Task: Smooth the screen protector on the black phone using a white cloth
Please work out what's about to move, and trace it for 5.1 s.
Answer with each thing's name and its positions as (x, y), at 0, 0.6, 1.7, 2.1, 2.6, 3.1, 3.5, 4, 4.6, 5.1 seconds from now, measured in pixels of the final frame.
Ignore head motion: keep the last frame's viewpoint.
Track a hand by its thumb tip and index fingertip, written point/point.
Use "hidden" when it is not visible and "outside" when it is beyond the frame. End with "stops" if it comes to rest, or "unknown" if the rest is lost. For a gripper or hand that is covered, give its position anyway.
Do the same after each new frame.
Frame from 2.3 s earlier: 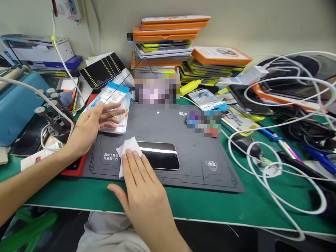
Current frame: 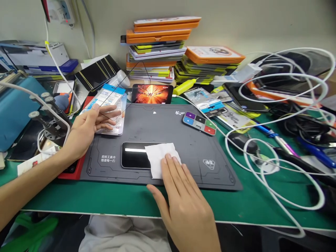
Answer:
white cloth: (162, 158) (164, 157) (208, 146) stops
clear black-edged screen protector: (123, 95) (123, 97) (158, 133) (155, 158) (151, 155) stops
left hand: (100, 102)/(115, 108) (101, 102)/(117, 109) (119, 142)/(133, 132) (127, 168)/(138, 146) (134, 167)/(141, 137) (133, 168)/(138, 138) (133, 165)/(138, 139) stops
right hand: (147, 182)/(161, 158) (152, 180)/(165, 157) (197, 173)/(197, 130) (176, 172)/(178, 140) (171, 166)/(169, 138) (161, 164)/(159, 137) (163, 164)/(161, 135) (164, 166)/(163, 135) (164, 166)/(162, 138) (169, 167)/(167, 140)

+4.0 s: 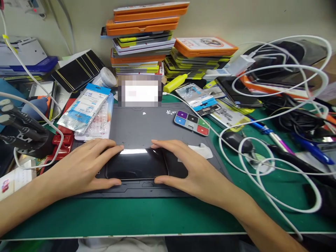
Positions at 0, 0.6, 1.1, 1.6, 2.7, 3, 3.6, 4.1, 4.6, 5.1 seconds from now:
left hand: (120, 179)/(124, 149) (119, 178)/(123, 149) (119, 179)/(123, 149) (119, 180)/(123, 149) (121, 187)/(124, 148) (122, 189)/(125, 149) (122, 181)/(125, 149) (121, 182)/(125, 148) (119, 179)/(126, 144) (119, 178)/(125, 145)
right hand: (154, 177)/(151, 142) (154, 177)/(151, 145) (159, 177)/(157, 147) (160, 177)/(158, 142) (162, 177)/(160, 139) (163, 174)/(159, 136) (161, 174)/(157, 138) stops

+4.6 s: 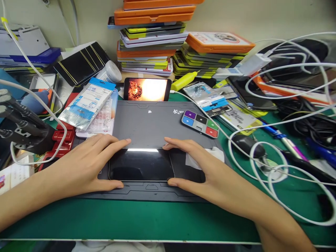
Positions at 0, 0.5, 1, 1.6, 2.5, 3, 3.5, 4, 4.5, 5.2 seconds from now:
white cloth: (209, 156) (209, 156) (209, 156) (192, 158) (160, 163) (159, 155) (158, 151) (158, 155) (161, 172) (151, 159)
clear black-edged screen protector: (141, 165) (140, 165) (139, 166) (133, 172) stops
left hand: (121, 180)/(130, 142) (121, 178)/(129, 143) (121, 184)/(128, 146) (121, 182)/(129, 147) (122, 182)/(129, 149) (121, 180)/(129, 148) (122, 180)/(131, 148) (115, 162)/(129, 148) (109, 158)/(122, 146) (110, 157)/(120, 146)
right hand: (167, 177)/(163, 140) (167, 176)/(163, 140) (166, 177)/(161, 142) (203, 161)/(203, 158) (156, 192)/(154, 168) (143, 188)/(153, 157) (143, 181)/(152, 152) (141, 186)/(152, 156) (139, 211)/(155, 179) (127, 197)/(145, 164)

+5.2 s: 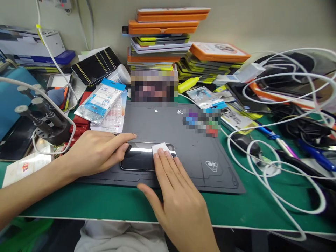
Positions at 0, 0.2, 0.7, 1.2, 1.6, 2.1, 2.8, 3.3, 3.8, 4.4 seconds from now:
white cloth: (160, 150) (155, 140) (151, 143) (146, 148) (138, 160) (129, 155) (149, 145) (167, 148) (170, 152) (168, 150)
left hand: (125, 145)/(133, 137) (125, 144)/(133, 137) (125, 144)/(133, 136) (122, 143)/(132, 135) (122, 139)/(131, 133) (121, 135)/(128, 132) (121, 136)/(128, 133) (122, 138)/(129, 135) (123, 139)/(129, 137) (119, 137)/(120, 143)
right hand: (138, 183)/(155, 154) (133, 166)/(150, 141) (129, 172)/(146, 146) (124, 182)/(140, 154) (114, 199)/(130, 166) (106, 186)/(122, 159) (135, 170)/(145, 147) (153, 175)/(164, 151) (152, 183)/(166, 156) (149, 178)/(163, 153)

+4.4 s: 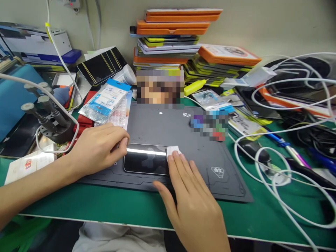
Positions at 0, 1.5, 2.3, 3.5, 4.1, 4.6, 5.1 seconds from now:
white cloth: (173, 153) (174, 153) (175, 159) (151, 156) (156, 150) (164, 153) (172, 157)
right hand: (152, 181)/(168, 156) (153, 184)/(170, 157) (153, 192)/(170, 165) (132, 188)/(145, 162) (137, 174)/(150, 155) (143, 176)/(158, 157) (159, 183)/(166, 163)

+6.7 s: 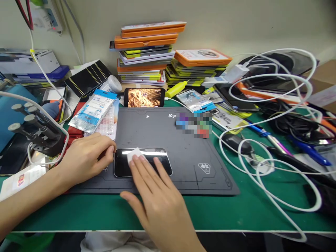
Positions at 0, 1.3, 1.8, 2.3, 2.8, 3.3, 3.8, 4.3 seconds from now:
white cloth: (134, 155) (158, 154) (152, 148) (152, 150) (155, 148) (157, 151) (158, 156) (117, 151)
left hand: (111, 147)/(113, 152) (108, 148)/(107, 156) (113, 149)/(112, 155) (118, 154)/(122, 150) (116, 151)/(119, 149) (115, 152)/(119, 150) (116, 151)/(119, 150) (110, 145)/(111, 146)
right hand: (124, 190)/(131, 162) (143, 190)/(153, 160) (132, 175)/(147, 149) (134, 179)/(146, 153) (141, 174)/(149, 149) (142, 179)/(153, 153) (142, 188)/(153, 161) (88, 193)/(108, 157)

